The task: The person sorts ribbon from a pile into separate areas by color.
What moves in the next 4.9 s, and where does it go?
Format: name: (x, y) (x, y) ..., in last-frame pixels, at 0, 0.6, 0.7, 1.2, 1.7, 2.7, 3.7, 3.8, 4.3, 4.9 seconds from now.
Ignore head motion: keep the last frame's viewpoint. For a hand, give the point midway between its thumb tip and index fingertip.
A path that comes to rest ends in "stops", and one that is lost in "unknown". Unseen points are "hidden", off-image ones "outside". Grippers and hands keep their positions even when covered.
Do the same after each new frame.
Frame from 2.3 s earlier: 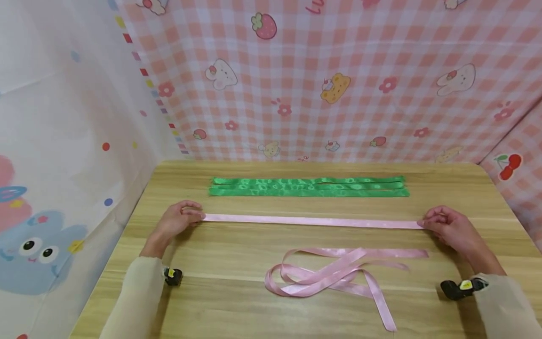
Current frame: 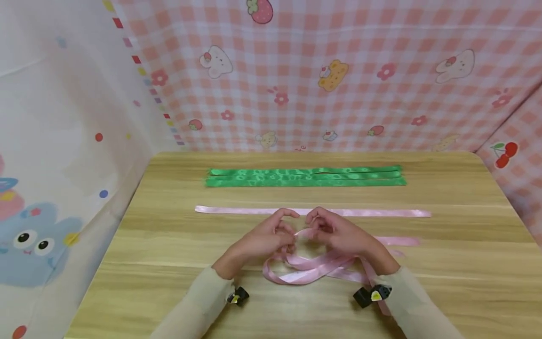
pink satin ribbon: (302, 233) (314, 224) (313, 223) (307, 237) (308, 228) (310, 232) (310, 238) (310, 238) (311, 223) (312, 221)
left hand: (295, 226) (283, 212) (277, 211) (293, 218) (277, 213) (208, 223) (197, 226) (197, 225) (199, 212) (197, 208)
right hand: (305, 228) (343, 219) (353, 219) (334, 229) (323, 225) (407, 228) (421, 235) (421, 235) (421, 219) (423, 214)

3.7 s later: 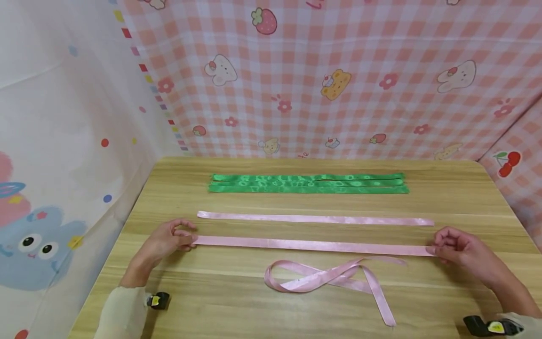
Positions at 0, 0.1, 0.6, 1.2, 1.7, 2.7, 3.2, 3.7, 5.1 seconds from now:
pink satin ribbon: (312, 245) (312, 245) (313, 230) stops
pink satin ribbon: (300, 283) (300, 283) (300, 283) (300, 283) (300, 283) (300, 283) (308, 278) (314, 265) (290, 238)
left hand: (199, 231) (199, 230) (201, 217) (200, 213) (200, 213) (284, 255) (300, 276) (303, 265) (286, 224)
right hand: (424, 243) (424, 243) (424, 227) (426, 222) (425, 220) (346, 252) (316, 276) (330, 253) (302, 228)

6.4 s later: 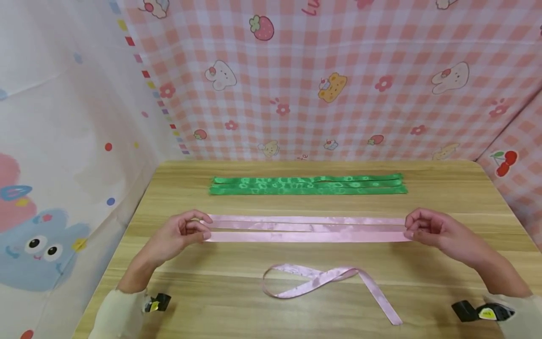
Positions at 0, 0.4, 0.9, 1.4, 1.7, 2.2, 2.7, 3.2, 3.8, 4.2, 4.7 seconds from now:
pink satin ribbon: (309, 236) (312, 231) (315, 224) (311, 239) stops
pink satin ribbon: (300, 290) (300, 290) (300, 290) (300, 290) (300, 290) (300, 290) (300, 290) (300, 290) (300, 290) (300, 291) (296, 262)
left hand: (212, 226) (207, 220) (199, 212) (198, 227) (198, 223) (198, 221) (199, 221) (198, 221) (260, 257) (277, 280) (291, 248)
right hand: (399, 228) (414, 226) (427, 216) (422, 233) (424, 231) (427, 228) (427, 227) (428, 226) (375, 236) (341, 247) (302, 257)

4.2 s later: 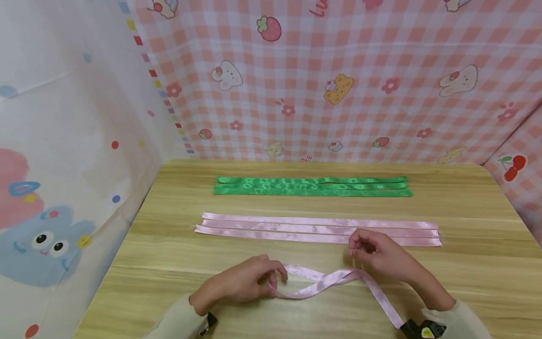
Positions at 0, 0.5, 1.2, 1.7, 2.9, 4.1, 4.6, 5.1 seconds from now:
pink satin ribbon: (303, 293) (301, 263) (311, 249) (300, 257) (321, 251) (317, 250) stops
left hand: (280, 281) (295, 249) (272, 236) (300, 234) (224, 231) (200, 234) stops
right hand: (345, 249) (306, 259) (349, 243) (297, 247) (398, 249) (430, 247) stops

